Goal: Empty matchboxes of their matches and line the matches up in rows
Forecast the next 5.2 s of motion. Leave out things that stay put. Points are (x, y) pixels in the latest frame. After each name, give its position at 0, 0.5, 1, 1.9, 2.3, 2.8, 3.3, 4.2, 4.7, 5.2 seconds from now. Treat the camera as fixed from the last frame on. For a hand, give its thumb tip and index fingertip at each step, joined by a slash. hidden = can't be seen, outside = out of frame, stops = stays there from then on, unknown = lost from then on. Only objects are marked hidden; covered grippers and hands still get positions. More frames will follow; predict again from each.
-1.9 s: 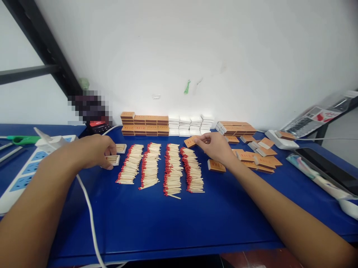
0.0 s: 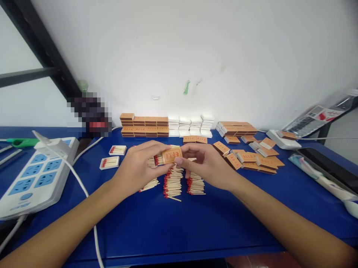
orange matchbox sleeve: (172, 155) (173, 147) (180, 140) stops
white tray of matches: (159, 159) (159, 149) (146, 140) (110, 155) stops
orange matchbox sleeve: (222, 147) (222, 147) (222, 147) (221, 147) (219, 143) (175, 157) (177, 148) (203, 143) stops
white tray of matches: hidden hidden hidden hidden hidden hidden (161, 152) (124, 140) stops
orange matchbox sleeve: hidden hidden hidden (222, 152) (222, 152) (222, 152) (222, 152) (222, 152) (221, 150) (179, 156)
left hand: (172, 161)/(173, 150) (162, 155)/(160, 144) (145, 147)/(142, 138) (105, 159)/(106, 151) (117, 148)/(112, 139) (174, 169)/(174, 152) (168, 160)/(166, 144) (129, 143)/(127, 139) (136, 140)/(133, 137) (173, 168)/(174, 152)
right hand: (175, 161)/(176, 161) (180, 145)/(186, 153) (184, 141)/(189, 149) (216, 147)/(231, 147) (215, 149)/(222, 144) (175, 168)/(174, 151) (181, 147)/(186, 156) (209, 143)/(216, 148) (219, 154)/(227, 152) (184, 166)/(179, 154)

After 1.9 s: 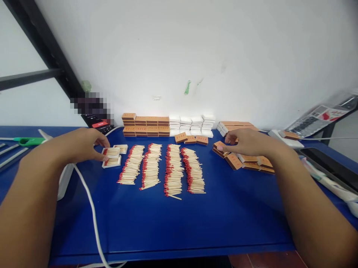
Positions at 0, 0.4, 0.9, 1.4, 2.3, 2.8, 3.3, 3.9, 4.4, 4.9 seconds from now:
orange matchbox sleeve: (222, 147) (219, 142) (175, 156) (177, 147) (203, 143) stops
white tray of matches: hidden hidden hidden (161, 151) (125, 140) stops
orange matchbox sleeve: (220, 153) (220, 153) (220, 153) (220, 153) (220, 153) (221, 149) (179, 154) (172, 147) (198, 131) (209, 142)
white tray of matches: hidden hidden hidden hidden hidden hidden hidden hidden (146, 154) (127, 167)
left hand: (107, 157)/(108, 150) (118, 148)/(114, 138) (174, 168)/(174, 151) (168, 159)/(167, 144) (131, 142)/(128, 139) (137, 139)/(135, 136) (173, 166)/(174, 151) (171, 159)/(173, 146) (149, 162)/(149, 151) unknown
right hand: (217, 147)/(231, 147) (216, 149)/(222, 144) (175, 167)/(174, 151) (181, 146)/(186, 155) (209, 142)/(216, 148) (219, 154)/(227, 151) (184, 165)/(179, 153) (179, 155)/(183, 154) (198, 131)/(206, 135) (210, 139)/(218, 140)

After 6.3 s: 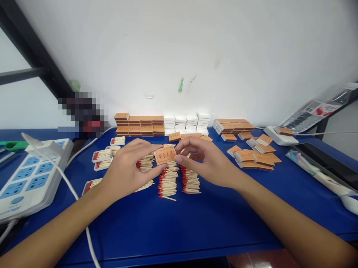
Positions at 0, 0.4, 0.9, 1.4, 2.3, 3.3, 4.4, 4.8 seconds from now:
orange matchbox sleeve: (166, 155) (165, 159) (162, 163) (175, 155) (177, 155) (202, 135) (209, 131) (210, 131)
white tray of matches: hidden hidden (151, 170) (158, 158) (159, 159) (91, 185) (94, 185) (94, 184)
left hand: (164, 164)/(166, 150) (166, 167)/(167, 152) (168, 170)/(167, 156) (165, 169)/(160, 152) (165, 168)/(161, 155) (92, 188)/(91, 175) (90, 186)/(97, 169) (83, 192)/(92, 170)
right hand: (175, 159)/(177, 152) (173, 163)/(174, 160) (167, 166)/(173, 167) (180, 151)/(186, 158) (180, 153)/(184, 159) (204, 134)/(208, 137) (213, 131)/(215, 134) (213, 130)/(216, 133)

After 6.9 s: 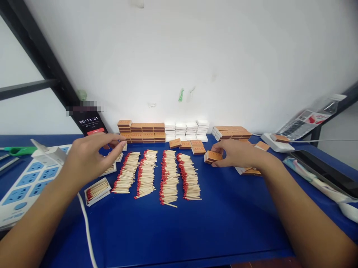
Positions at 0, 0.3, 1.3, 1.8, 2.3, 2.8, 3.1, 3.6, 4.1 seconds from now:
orange matchbox sleeve: (215, 155) (183, 138) (158, 131) stops
orange matchbox sleeve: (211, 159) (181, 144) (159, 136) stops
left hand: (123, 144)/(124, 141) (127, 146)/(129, 147) (122, 136)/(115, 133) (153, 137)/(152, 139) (152, 135)/(151, 140) (150, 135)/(151, 141) (152, 135)/(150, 138) (118, 116)/(110, 120) (125, 115)/(119, 124)
right hand: (211, 164)/(217, 158) (180, 148)/(182, 140) (159, 137)/(166, 130) (161, 137)/(165, 131) (162, 138)/(165, 132) (160, 136)/(165, 131) (161, 137)/(165, 131) (164, 133)/(170, 128) (164, 135)/(169, 130)

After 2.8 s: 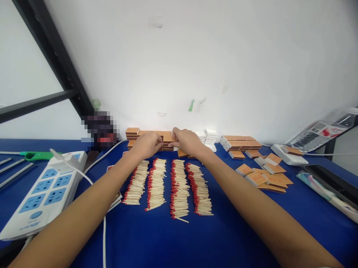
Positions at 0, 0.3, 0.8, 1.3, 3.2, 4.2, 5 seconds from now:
left hand: (160, 144)/(160, 149) (161, 144)/(159, 147) (129, 124)/(121, 127) (136, 123)/(129, 131) (140, 124)/(128, 130) (140, 124)/(126, 128) (143, 126)/(123, 124)
right hand: (169, 145)/(174, 139) (170, 146)/(174, 140) (173, 142)/(180, 137) (174, 144)/(179, 139) (172, 150)/(173, 140) (171, 151)/(174, 138) (178, 136)/(185, 130)

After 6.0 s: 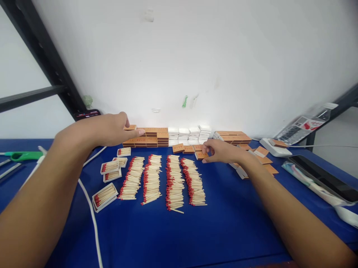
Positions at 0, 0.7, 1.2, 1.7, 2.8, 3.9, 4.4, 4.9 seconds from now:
orange matchbox sleeve: (201, 155) (200, 146) (201, 147) (203, 145) (164, 148) (148, 136) (151, 135) (152, 135)
orange matchbox sleeve: (198, 148) (198, 148) (200, 151) (202, 149) (164, 153) (149, 140) (151, 140) (152, 139)
left hand: (144, 132)/(129, 127) (145, 138)/(133, 136) unknown
right hand: (203, 162)/(205, 154) (200, 152)/(202, 144) (199, 155)/(201, 147) (199, 154)/(201, 145) (176, 162)/(174, 143) (181, 157)/(181, 161) stops

